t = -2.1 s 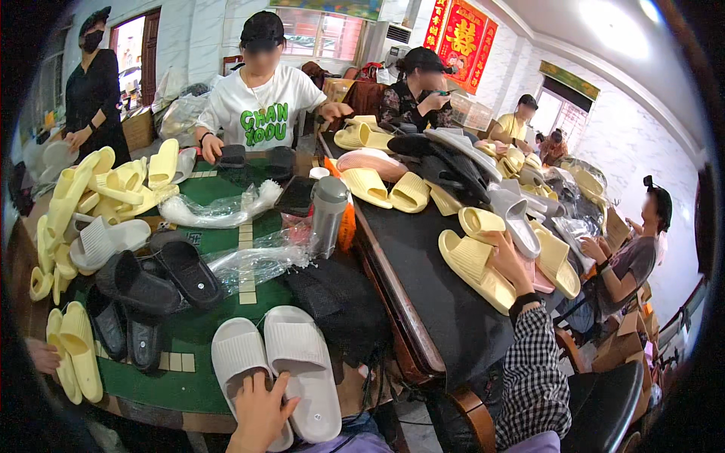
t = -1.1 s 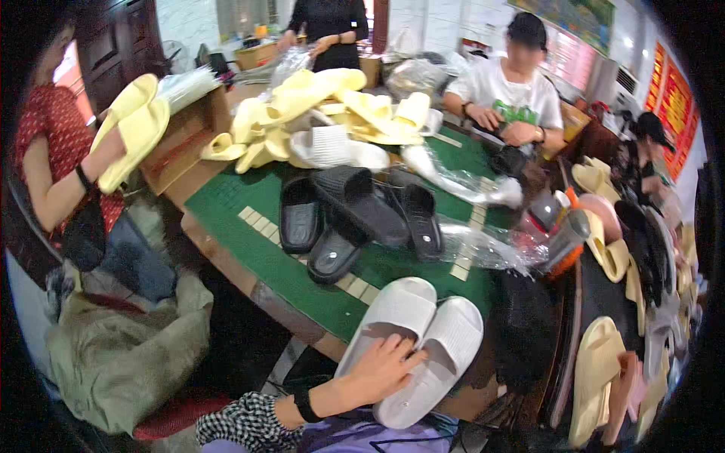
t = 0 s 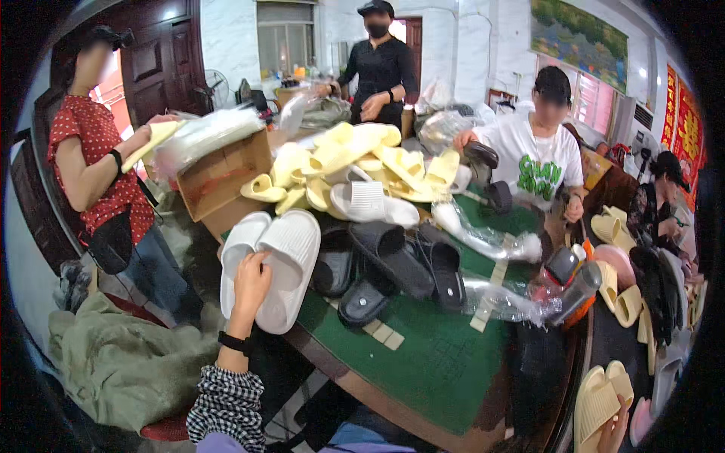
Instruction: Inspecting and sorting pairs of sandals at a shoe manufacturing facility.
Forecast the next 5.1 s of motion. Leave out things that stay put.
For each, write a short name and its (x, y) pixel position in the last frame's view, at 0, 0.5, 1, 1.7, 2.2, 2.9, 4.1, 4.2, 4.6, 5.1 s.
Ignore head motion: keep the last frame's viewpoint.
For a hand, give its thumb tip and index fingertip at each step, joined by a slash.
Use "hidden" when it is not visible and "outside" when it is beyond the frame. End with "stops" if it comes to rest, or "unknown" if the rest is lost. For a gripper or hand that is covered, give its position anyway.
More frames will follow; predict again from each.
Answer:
pair of light grey sandals: (270, 266) (259, 252) (259, 252) (259, 252) (259, 252) (259, 252) (259, 252) (259, 252) hidden hidden
pair of pale yellow sandals: (600, 405) (576, 398) (540, 385) (445, 383) (450, 386) stops
left hand: (265, 265)/(268, 255) (299, 256)/(299, 242) (403, 350)/(413, 335) (412, 389)/(420, 347) (435, 372)/(444, 337) (480, 308)/(481, 285) (483, 308)/(479, 284) (482, 305)/(479, 283) (506, 344)/(515, 330) outside

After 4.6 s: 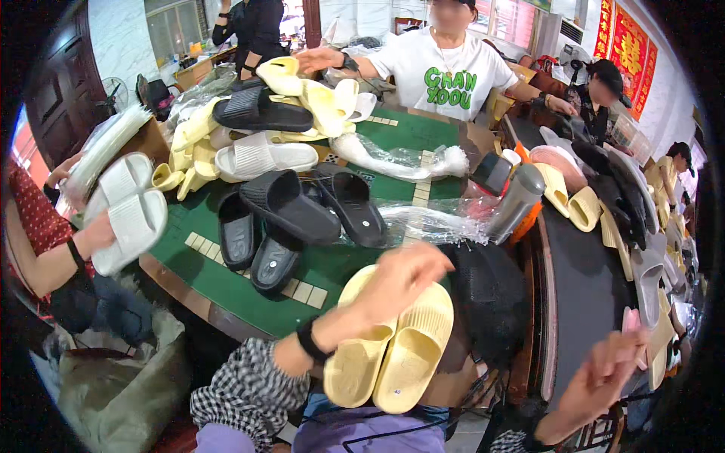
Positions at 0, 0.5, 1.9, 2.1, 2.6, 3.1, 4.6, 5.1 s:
pair of pale yellow sandals: (389, 345) (389, 345) (390, 327) (387, 329) (389, 328) (390, 325) (388, 341) (386, 342)
left hand: (437, 276)/(445, 257) (410, 438)/(416, 427) (412, 367)/(394, 326) (409, 366)/(389, 336) (396, 394)/(393, 353) (405, 379)/(395, 350) (398, 356)/(380, 356) (403, 353)/(379, 352)
right hand: (638, 357)/(644, 331) (651, 380)/(648, 378) (412, 335)/(417, 331) (411, 337)/(416, 334) (407, 341)/(413, 349) (412, 335)/(416, 341) (442, 279)/(443, 274) (393, 272)/(388, 265)

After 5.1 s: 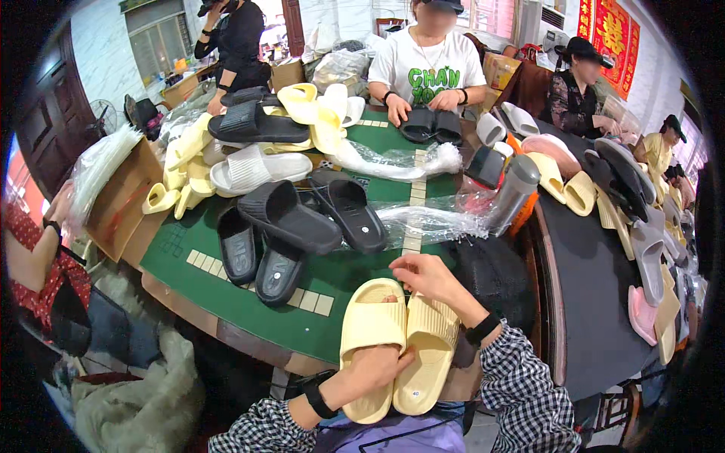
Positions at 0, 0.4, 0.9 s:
left hand: (417, 352)/(392, 353) (419, 356)/(397, 354) (398, 297)/(397, 282)
right hand: (401, 273)/(395, 267) (407, 272)/(408, 271) (425, 272)/(427, 272)

